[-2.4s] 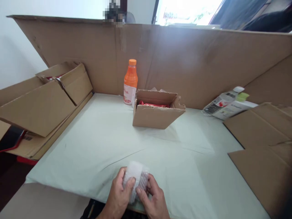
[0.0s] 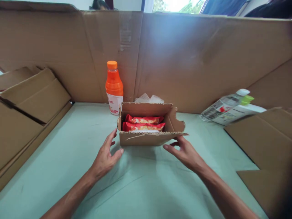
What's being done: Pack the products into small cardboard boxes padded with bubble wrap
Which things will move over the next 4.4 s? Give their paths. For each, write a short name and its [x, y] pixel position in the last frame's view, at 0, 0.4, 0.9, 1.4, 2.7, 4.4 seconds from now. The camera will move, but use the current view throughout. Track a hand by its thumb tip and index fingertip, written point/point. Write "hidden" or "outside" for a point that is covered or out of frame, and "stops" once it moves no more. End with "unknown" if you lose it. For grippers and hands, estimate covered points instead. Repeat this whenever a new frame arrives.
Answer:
small cardboard box of red snack packets: [147, 127] [168, 149] [69, 119] [66, 103] [62, 105] [62, 105]
left hand: [121, 147]/[116, 129] [137, 182]/[130, 153] [67, 151]/[57, 140] [69, 128]/[62, 121] [111, 183]/[111, 169] unknown
right hand: [165, 143]/[165, 134] [184, 162]/[185, 158] [88, 124]/[92, 112] [78, 123]/[83, 109] unknown

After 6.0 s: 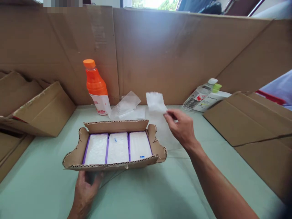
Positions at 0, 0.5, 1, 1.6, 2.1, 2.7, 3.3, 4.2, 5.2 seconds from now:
small cardboard box of purple-edged tissue packs: [116, 149] [120, 148] [128, 132] stops
bubble wrap strip: [156, 109] [177, 134] [177, 134] [165, 173] [144, 199] outside outside [119, 203] [127, 198]
left hand: [100, 171]/[91, 165] [101, 171]/[94, 164] [112, 151]/[106, 145] [115, 208]/[115, 189] unknown
right hand: [163, 115]/[161, 114] [149, 133]/[144, 131] [161, 139]/[155, 136] [175, 194]/[170, 183] outside outside outside [116, 176]/[115, 173] [162, 195]/[159, 185]

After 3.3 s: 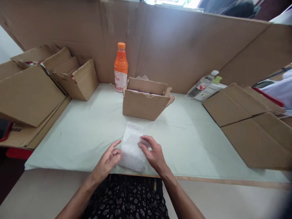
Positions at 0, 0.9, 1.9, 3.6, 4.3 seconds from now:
small cardboard box of purple-edged tissue packs: [146, 100] [146, 100] [146, 100] [146, 100] [166, 108]
bubble wrap strip: [133, 147] [134, 144] [148, 121] [151, 89] [151, 89]
left hand: [119, 152]/[121, 141] [130, 150]/[134, 146] [127, 128]/[125, 123] [137, 83]/[138, 84] [141, 117]/[137, 107]
right hand: [140, 145]/[139, 140] [132, 130]/[131, 129] [169, 111]/[167, 111] unknown

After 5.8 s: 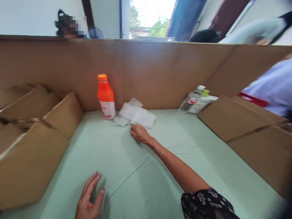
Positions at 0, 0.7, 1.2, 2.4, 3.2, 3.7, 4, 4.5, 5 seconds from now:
small cardboard box holding a white carton: [226, 117] [238, 118] [214, 174] hidden [97, 156] [97, 159] [112, 142] [123, 125] [123, 125]
long bubble wrap strip: [139, 116] [139, 116] [139, 116] [137, 121] [165, 175] [165, 175] [165, 175] [165, 175] [180, 213]
short bubble wrap piece: hidden hidden hidden hidden [155, 127] [155, 127] [155, 127] [155, 129] [182, 159]
left hand: [100, 190]/[98, 178] [136, 182]/[139, 175] [135, 191]/[117, 165] unknown

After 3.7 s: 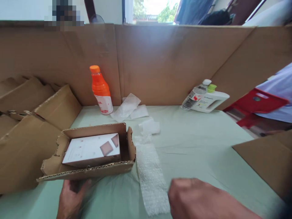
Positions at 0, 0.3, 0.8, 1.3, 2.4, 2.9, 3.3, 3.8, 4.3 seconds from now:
small cardboard box holding a white carton: [91, 152] [105, 137] [119, 122] stops
long bubble wrap strip: [151, 176] [151, 176] [151, 176] outside hidden outside outside outside [175, 205]
short bubble wrap piece: [150, 127] [150, 127] [153, 127] [178, 161] [158, 177] hidden hidden hidden hidden
left hand: [88, 176]/[78, 171] [98, 158]/[90, 153] [115, 166]/[109, 154] outside [115, 206]/[111, 194] [144, 177]/[153, 175] [148, 177]/[156, 173] [147, 184]/[154, 174] [150, 210]/[153, 178]

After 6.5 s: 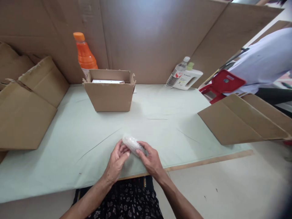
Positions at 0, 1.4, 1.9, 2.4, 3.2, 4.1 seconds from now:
small cardboard box holding a white carton: [110, 91] [110, 91] [110, 91] [110, 91] [83, 100] [67, 82]
long bubble wrap strip: [133, 145] [131, 78] [130, 82] [130, 85] [130, 85] hidden
left hand: [128, 150]/[126, 139] [98, 89]/[100, 76] [98, 89]/[100, 77] [96, 96]/[85, 82] [60, 102]/[49, 99] [68, 107]/[63, 105]
right hand: [137, 149]/[135, 142] [136, 76]/[137, 76] [131, 85]/[128, 87] [145, 85]/[145, 86] [104, 131]/[99, 121] [80, 102]/[81, 96]

